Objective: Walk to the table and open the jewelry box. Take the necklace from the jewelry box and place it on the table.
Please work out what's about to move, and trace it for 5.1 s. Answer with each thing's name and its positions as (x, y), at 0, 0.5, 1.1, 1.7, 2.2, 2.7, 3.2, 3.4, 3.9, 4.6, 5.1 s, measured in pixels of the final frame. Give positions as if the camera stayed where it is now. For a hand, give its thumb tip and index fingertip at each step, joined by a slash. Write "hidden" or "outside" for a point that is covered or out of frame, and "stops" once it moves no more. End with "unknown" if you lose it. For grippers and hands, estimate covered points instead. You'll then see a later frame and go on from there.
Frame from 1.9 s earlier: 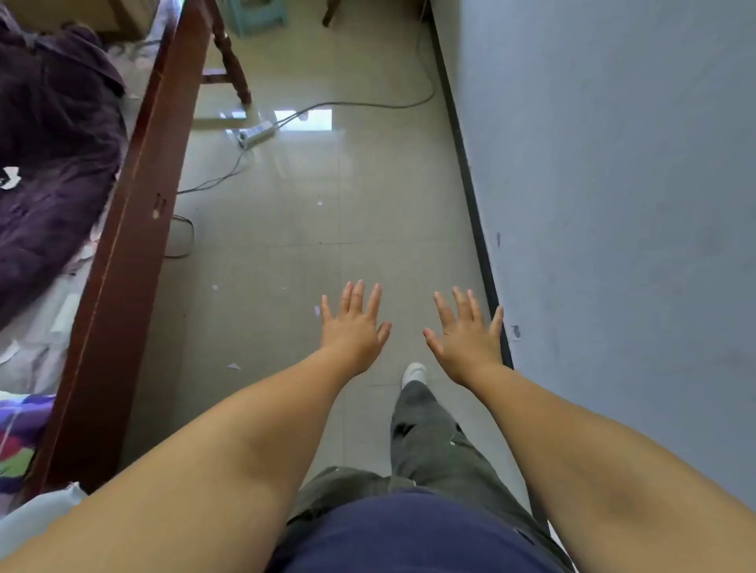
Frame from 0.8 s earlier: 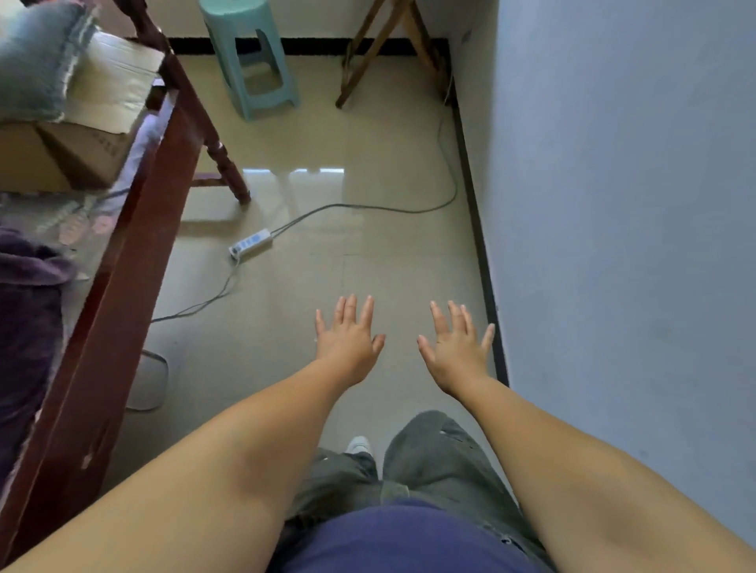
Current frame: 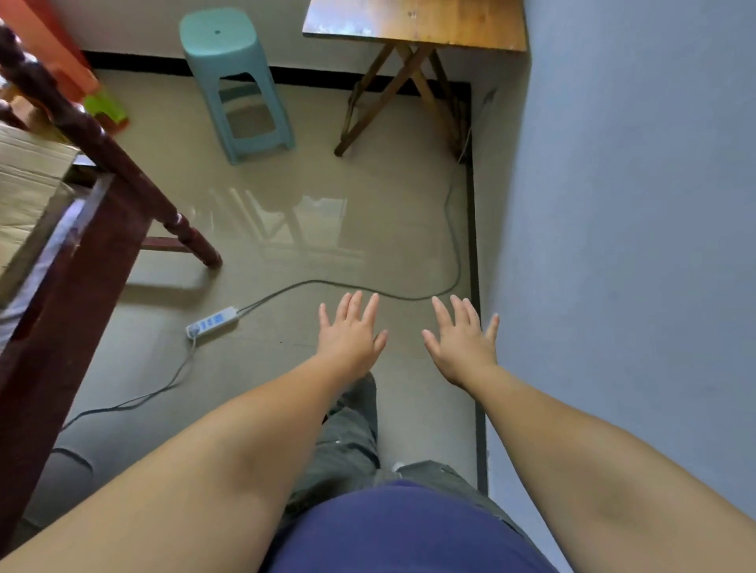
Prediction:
left hand: (384, 326)/(372, 290) (374, 180)/(371, 155) (400, 57)/(393, 42) outside outside outside outside stops
right hand: (428, 327)/(438, 295) (421, 180)/(435, 163) (429, 60)/(436, 50) outside outside outside outside outside outside outside outside

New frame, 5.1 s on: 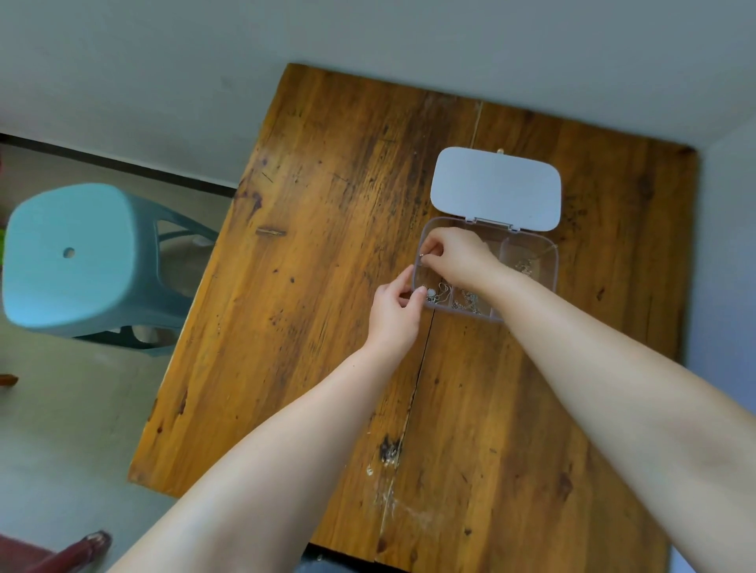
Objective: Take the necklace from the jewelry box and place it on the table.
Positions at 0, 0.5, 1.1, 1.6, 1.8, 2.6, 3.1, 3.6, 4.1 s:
silver necklace with round white pendant: (422, 258) (423, 232) (281, 348) (286, 362) (301, 336) stops
gold necklace with red pendant: (487, 264) (487, 264) (487, 264) (487, 264) (487, 264) (480, 253) (472, 242) (385, 358) (339, 385)
left hand: (420, 283)/(410, 259) (423, 234)/(426, 261) (336, 283)/(306, 284) (345, 298)/(343, 275) (407, 313)/(414, 279) (421, 301)/(419, 294) (482, 295)/(493, 276) (394, 286)/(359, 295) (369, 335)/(366, 319)
right hand: (424, 252)/(420, 255) (451, 222)/(436, 228) (277, 415)/(271, 427) (297, 401)/(290, 436) (466, 296)/(450, 301) (465, 269)/(472, 265) (468, 241)/(464, 242) (395, 403)/(383, 413) (322, 438)/(306, 460)

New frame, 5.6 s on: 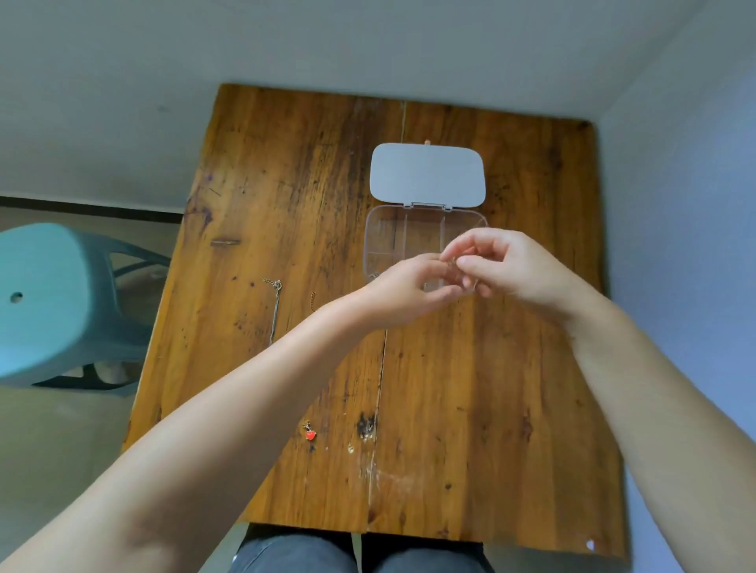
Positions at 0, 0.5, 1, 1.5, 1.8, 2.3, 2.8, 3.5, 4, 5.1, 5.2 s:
thin necklace with white flower pendant: (455, 265) (406, 390) (387, 400) stops
silver necklace with pale blue round pendant: (386, 274) (386, 274) (386, 274) (386, 274) (375, 274) (377, 271) (382, 249) (474, 322) (474, 330) (450, 388) (452, 385)
left hand: (461, 289)/(468, 282) (399, 316)/(369, 325) (392, 332)/(388, 320) (372, 280)/(368, 265) (374, 281)/(368, 269) (371, 281)/(368, 272) (386, 265)/(377, 228) (449, 302)/(437, 324) (479, 317)/(491, 323) (453, 317)/(450, 319) (452, 314)/(451, 307)
right hand: (454, 258)/(441, 258) (418, 441)/(418, 434) (390, 440)/(401, 438) (384, 268)/(386, 260) (382, 274)/(387, 271) (389, 260)/(383, 258) (380, 247)/(382, 252) (513, 317)/(500, 310) (511, 343)/(509, 329) (447, 450)/(452, 454) (453, 430)/(458, 432)

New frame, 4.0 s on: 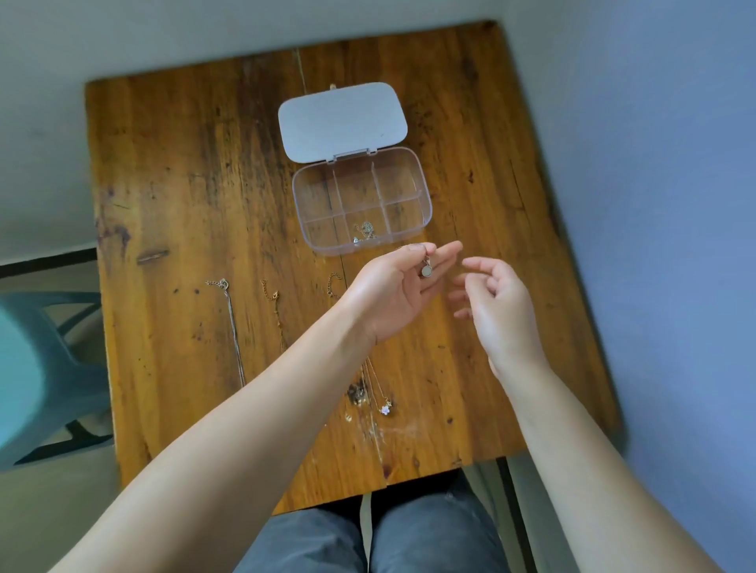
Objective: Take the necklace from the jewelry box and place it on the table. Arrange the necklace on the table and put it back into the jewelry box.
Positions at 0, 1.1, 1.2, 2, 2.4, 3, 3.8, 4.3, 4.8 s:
silver necklace with pale blue round pendant: (428, 267) (428, 331) (427, 328) stops
silver necklace with small sparkling pendant: (365, 230) (365, 230) (365, 230) hidden hidden (402, 194) (523, 304) (474, 329) (474, 329)
left hand: (429, 253)/(441, 255) (410, 262)/(409, 265) (408, 259)/(405, 253) (331, 245)/(328, 247) (330, 245)/(327, 249) (417, 236)/(410, 183) (510, 233)/(491, 235) (392, 287)/(386, 285) (263, 424)/(243, 422)
right hand: (468, 269)/(461, 256) (441, 389)/(446, 391) (441, 369)/(445, 369) (349, 236)/(344, 234) (337, 251)/(346, 242) (400, 180)/(392, 185) (518, 367)/(518, 368) (495, 302)/(483, 299) (251, 361)/(243, 366)

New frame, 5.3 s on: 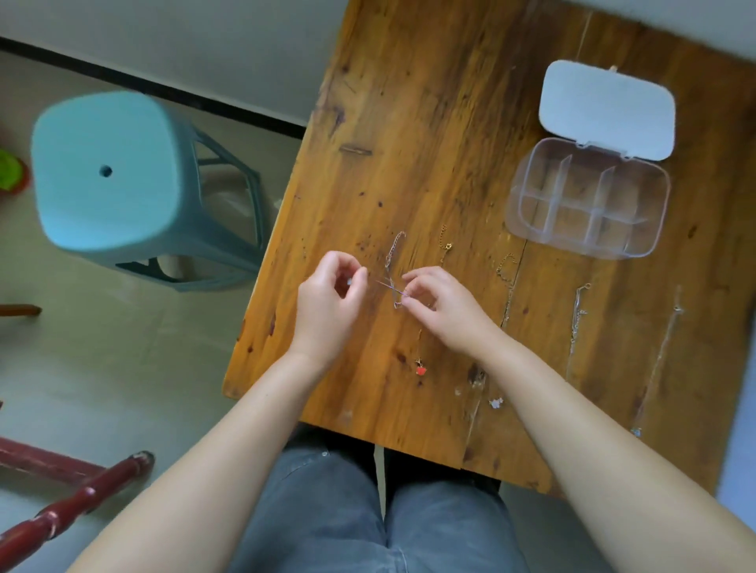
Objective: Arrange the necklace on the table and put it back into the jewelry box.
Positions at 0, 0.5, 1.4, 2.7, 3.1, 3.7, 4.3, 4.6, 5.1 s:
silver necklace with round white pendant: (389, 278) (550, 155) (536, 174) stops
gold necklace with red pendant: (421, 343) (421, 343) (421, 343) (608, 173) (574, 189) stops
silver necklace with pale blue round pendant: (575, 328) (575, 328) (575, 328) (575, 328) (575, 328) (575, 324) (689, 273) (596, 203) (535, 217)
left hand: (362, 271)/(360, 274) (542, 154)/(552, 153) (428, 382)/(409, 369) (586, 158)/(581, 161) (590, 297)/(604, 288) (564, 305)/(565, 302) (637, 307)/(637, 328) (524, 197)/(536, 208) (545, 190)/(538, 194)
right hand: (402, 299)/(404, 305) (604, 139)/(597, 130) (446, 320)/(431, 316) (620, 161)/(603, 156) (638, 309)/(627, 296) (556, 342)/(573, 330) (755, 241)/(748, 233) (696, 164)/(690, 150) (622, 220)/(607, 207)

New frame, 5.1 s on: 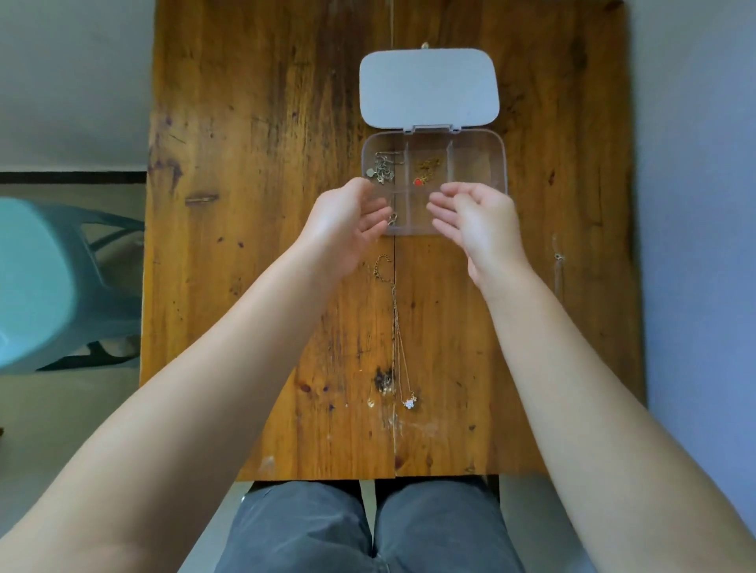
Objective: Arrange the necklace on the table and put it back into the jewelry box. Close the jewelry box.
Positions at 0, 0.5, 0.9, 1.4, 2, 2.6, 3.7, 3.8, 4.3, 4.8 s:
thin necklace with white flower pendant: (398, 331) (398, 331) (398, 331) (398, 331) (398, 331) (403, 347) (623, 262) (609, 349) stops
silver necklace with small sparkling pendant: (558, 269) (557, 306) (570, 300) (484, 197) (431, 216) stops
left hand: (370, 190)/(375, 192) (543, 257)/(572, 232) (580, 263)/(578, 267) (421, 191)/(425, 183) (375, 270)/(381, 255) (397, 265)/(394, 269) (551, 201)/(554, 208) (462, 151)/(467, 153) (353, 113)/(355, 108) (357, 114)/(366, 104)
right hand: (457, 195)/(440, 186) (560, 326)/(560, 322) (545, 302)/(563, 277) (523, 179)/(510, 181) (465, 314)/(452, 309) (405, 394)/(414, 383) (596, 303)/(600, 293) (574, 235)/(573, 225) (483, 103)/(481, 93) (503, 120)/(493, 116)

